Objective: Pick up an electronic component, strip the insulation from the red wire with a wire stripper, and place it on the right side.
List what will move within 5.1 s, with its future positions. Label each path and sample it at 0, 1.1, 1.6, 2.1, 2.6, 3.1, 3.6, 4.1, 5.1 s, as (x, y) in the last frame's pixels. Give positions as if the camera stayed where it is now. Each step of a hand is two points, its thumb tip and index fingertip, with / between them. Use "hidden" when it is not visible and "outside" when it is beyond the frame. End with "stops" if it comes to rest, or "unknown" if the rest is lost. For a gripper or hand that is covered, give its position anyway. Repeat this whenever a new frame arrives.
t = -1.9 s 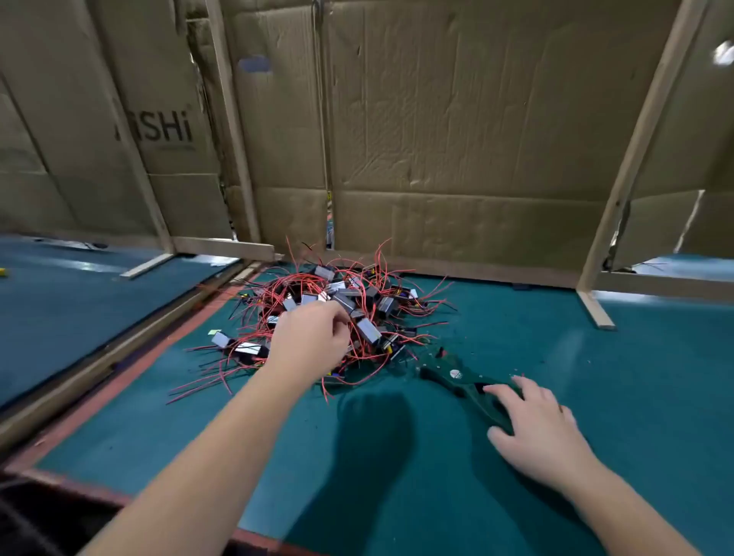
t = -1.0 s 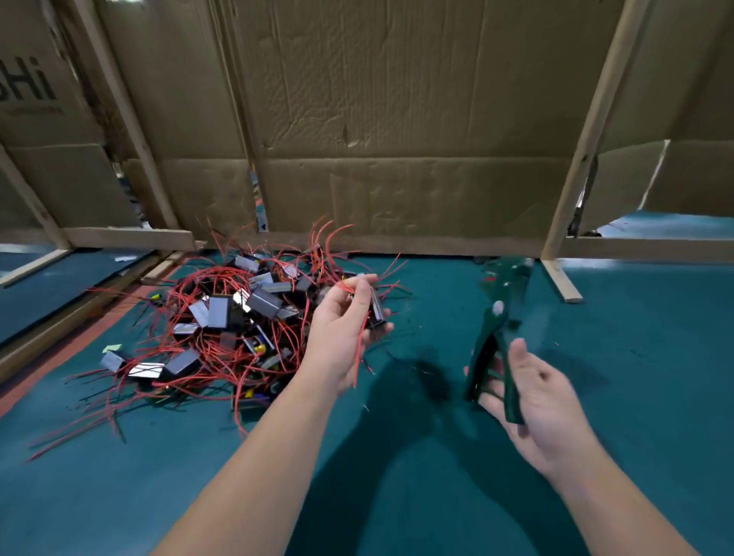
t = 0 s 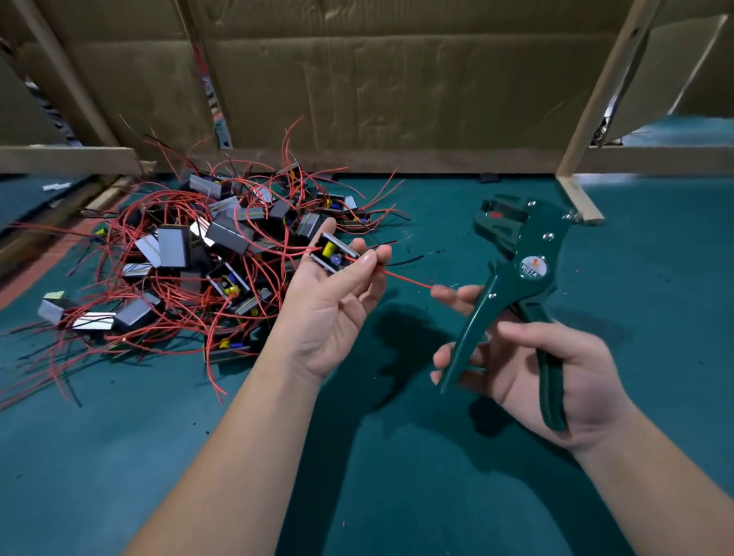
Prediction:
green wire stripper: (528, 284) (616, 247) (517, 277) (472, 326) (469, 333) (468, 339) (472, 335) (494, 309) (477, 326)
small black wired component: (335, 254) (333, 275) (327, 274) (330, 274) (330, 275) (332, 277) (335, 279) (310, 269) (298, 262)
left hand: (375, 262)/(346, 215) (386, 289)/(377, 261) (378, 274)/(383, 250) (391, 272)/(393, 270) (383, 291)/(378, 295) (381, 296)/(378, 299) (391, 291)/(383, 296) (364, 277)/(344, 265) (352, 272)/(330, 256)
right hand: (503, 337)/(452, 294) (580, 276)/(521, 237) (497, 325)/(444, 270) (478, 378)/(401, 335) (469, 365)/(398, 356) (465, 371)/(430, 387) (463, 336)/(439, 387) (502, 317)/(444, 328) (486, 356)/(425, 370)

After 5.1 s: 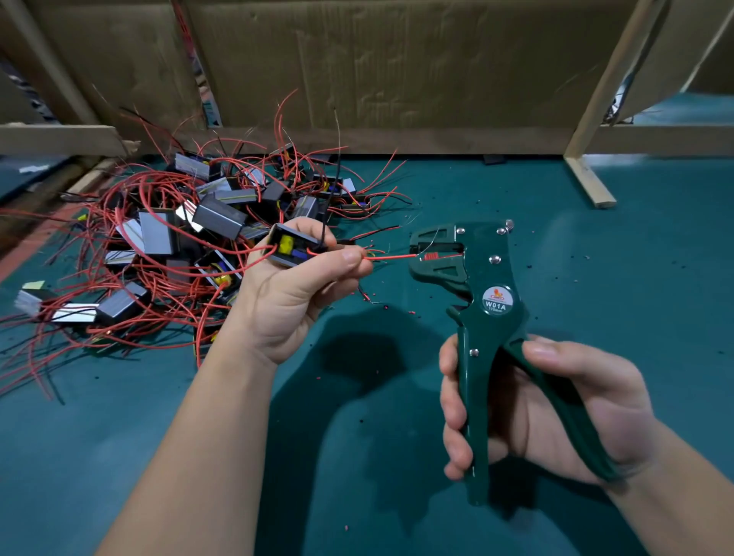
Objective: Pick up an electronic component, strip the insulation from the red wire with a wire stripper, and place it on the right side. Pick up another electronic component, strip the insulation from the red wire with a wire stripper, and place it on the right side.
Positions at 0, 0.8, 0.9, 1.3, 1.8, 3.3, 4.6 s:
green wire stripper: (494, 318) (493, 320) (497, 312) (513, 293) (537, 275) (514, 300) (496, 313)
small black wired component: (294, 246) (308, 251) (310, 253) (354, 264) (470, 269) (588, 283) (588, 283)
left hand: (353, 259)/(329, 240) (370, 268)/(343, 250) (375, 271)/(347, 254) (382, 283)/(382, 241) (374, 299)/(409, 248) (415, 252)/(425, 255) (398, 246)/(400, 246)
right hand: (506, 350)/(435, 365) (484, 329)/(452, 377) (466, 313)/(462, 371) (520, 301)/(437, 290) (508, 327)/(459, 284) (526, 338)/(429, 326) (503, 372)/(432, 346)

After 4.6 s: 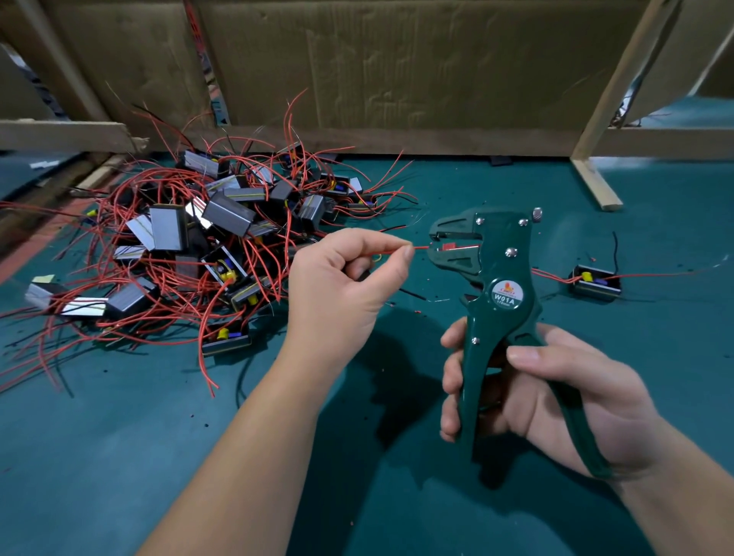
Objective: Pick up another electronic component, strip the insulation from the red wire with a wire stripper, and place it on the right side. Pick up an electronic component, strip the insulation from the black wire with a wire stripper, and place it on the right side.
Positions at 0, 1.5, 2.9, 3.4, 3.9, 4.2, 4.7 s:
green wire stripper: (505, 312) (515, 313) (504, 316) (484, 313) (606, 259) (562, 273) (564, 270)
small black wired component: hidden hidden (367, 273) (417, 292) (530, 273) (617, 259) (617, 259)
small black wired component: (228, 214) (228, 214) (228, 214) (228, 214) (292, 228) (334, 237) (408, 252)
left hand: (406, 244)/(409, 244) (421, 251)/(421, 256) (408, 256)/(412, 262) (353, 209)/(428, 228) (264, 246)/(228, 182) (274, 232)/(259, 220) (430, 277)/(415, 195)
right hand: (512, 369)/(440, 344) (517, 319)/(466, 364) (492, 331)/(465, 365) (489, 361)/(410, 333) (562, 292)/(554, 263) (529, 319)/(508, 281) (565, 324)/(476, 275)

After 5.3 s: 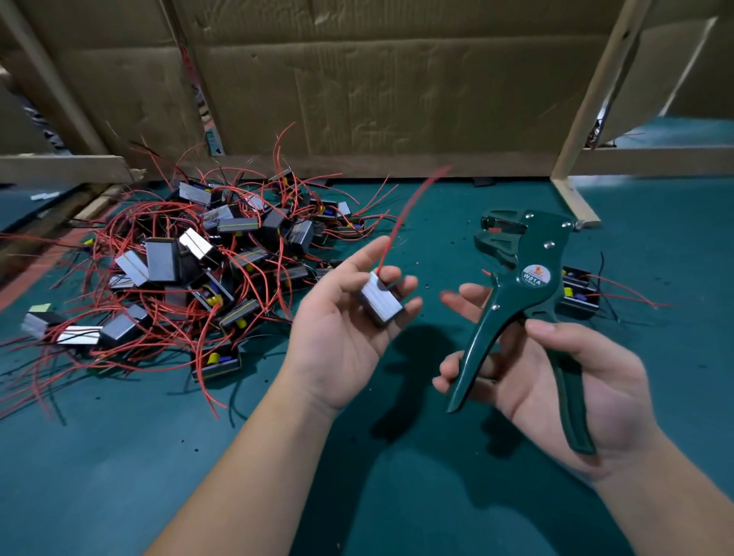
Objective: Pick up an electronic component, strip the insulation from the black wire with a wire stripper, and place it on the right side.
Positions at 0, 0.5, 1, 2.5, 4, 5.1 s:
green wire stripper: (529, 293) (500, 304) (494, 313) (477, 331) (471, 332) (488, 319)
small black wired component: (381, 300) (371, 363) (407, 380) hidden hidden hidden
left hand: (375, 282)/(396, 244) (382, 348)/(433, 323) (434, 294)/(444, 303) (397, 280)/(403, 284) (389, 275)/(400, 274) (379, 284)/(377, 259)
right hand: (535, 341)/(448, 297) (517, 330)/(420, 303) (491, 357)/(408, 314) (475, 365)/(425, 373) (478, 375)/(410, 367) (483, 328)/(438, 348)

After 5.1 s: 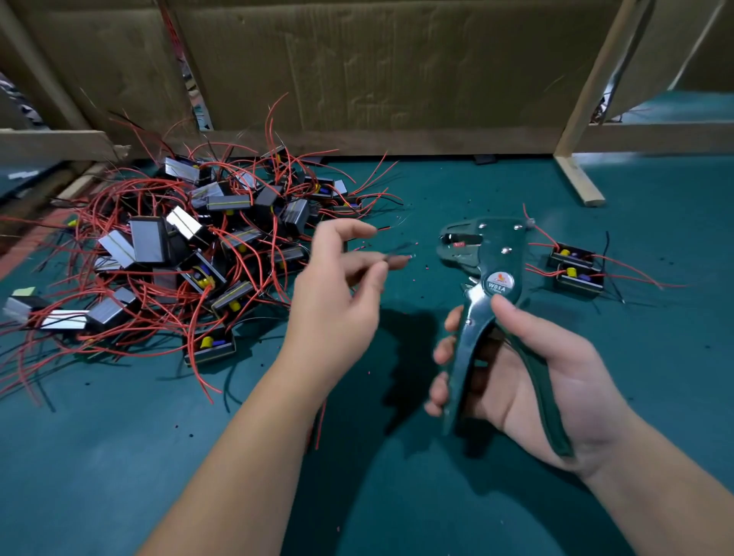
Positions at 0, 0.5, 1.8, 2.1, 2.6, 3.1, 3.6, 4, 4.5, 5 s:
green wire stripper: (495, 299) (508, 286) (544, 286) (466, 373) (442, 376) (499, 342) (480, 312) (477, 310) (482, 312) (508, 288)
small black wired component: hidden (451, 261) hidden (548, 255) stops
small black wired component: hidden hidden hidden (425, 359) (403, 362) (385, 314) hidden hidden hidden hidden
left hand: (379, 265)/(377, 238) (353, 239)/(360, 221) (409, 297)/(412, 320) (468, 291)/(478, 331) (412, 259)/(449, 261) (411, 261)/(423, 249) (378, 240)/(388, 252) (378, 250)/(379, 259) (381, 255)/(383, 263) (377, 234)/(392, 253)
right hand: (491, 308)/(441, 330) (482, 354)/(426, 294) (530, 315)/(429, 295) (493, 438)/(401, 404) (475, 458)/(393, 404) (516, 391)/(412, 360) (481, 332)/(401, 338) (479, 342)/(407, 340) (477, 339)/(433, 359) (521, 308)/(444, 305)

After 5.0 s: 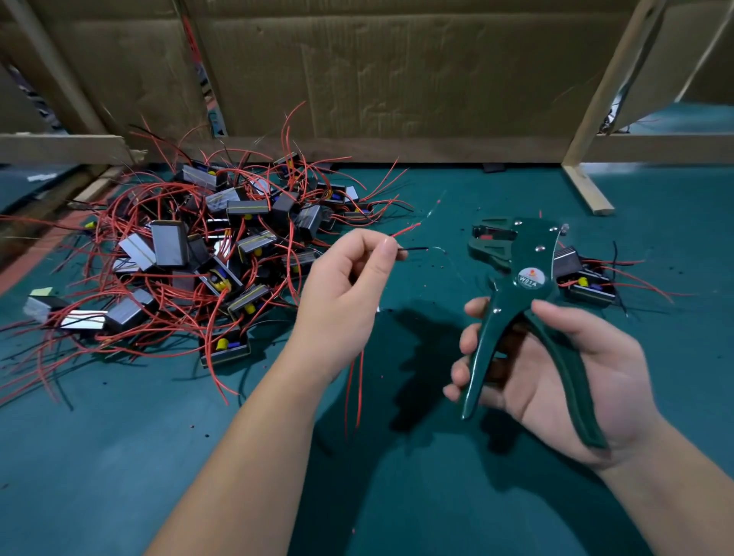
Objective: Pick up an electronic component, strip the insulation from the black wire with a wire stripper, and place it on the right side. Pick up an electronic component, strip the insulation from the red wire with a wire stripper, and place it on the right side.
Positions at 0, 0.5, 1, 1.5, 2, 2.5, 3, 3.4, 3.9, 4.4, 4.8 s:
green wire stripper: (525, 295) (500, 318) (501, 307) (562, 276) (583, 306) (518, 288) (582, 272) (558, 274) (535, 298) (516, 297) (500, 304)
small black wired component: hidden hidden (398, 296) (454, 292) (456, 309) (489, 307) (536, 304) (590, 301) stops
small black wired component: (283, 206) (283, 206) (283, 206) (283, 206) (283, 206) (283, 206) (283, 206) (470, 252) (450, 299) (376, 305) (371, 327)
left hand: (393, 240)/(408, 260) (404, 247)/(405, 260) (360, 220)/(414, 242) (377, 250)/(385, 216) (427, 309)/(447, 294) (342, 284)/(373, 267) (305, 272)/(295, 255) (418, 274)/(441, 253) (408, 278)/(433, 297) (378, 241)/(402, 248) (421, 261)/(423, 289)
right hand: (539, 315)/(460, 310) (496, 338)/(441, 358) (514, 328)/(422, 323) (536, 299)/(482, 269) (558, 318)/(457, 296) (485, 344)/(455, 296) (529, 300)/(542, 284) (572, 314)/(477, 265) (529, 350)/(440, 300) (531, 346)/(436, 294) (521, 334)/(433, 313)

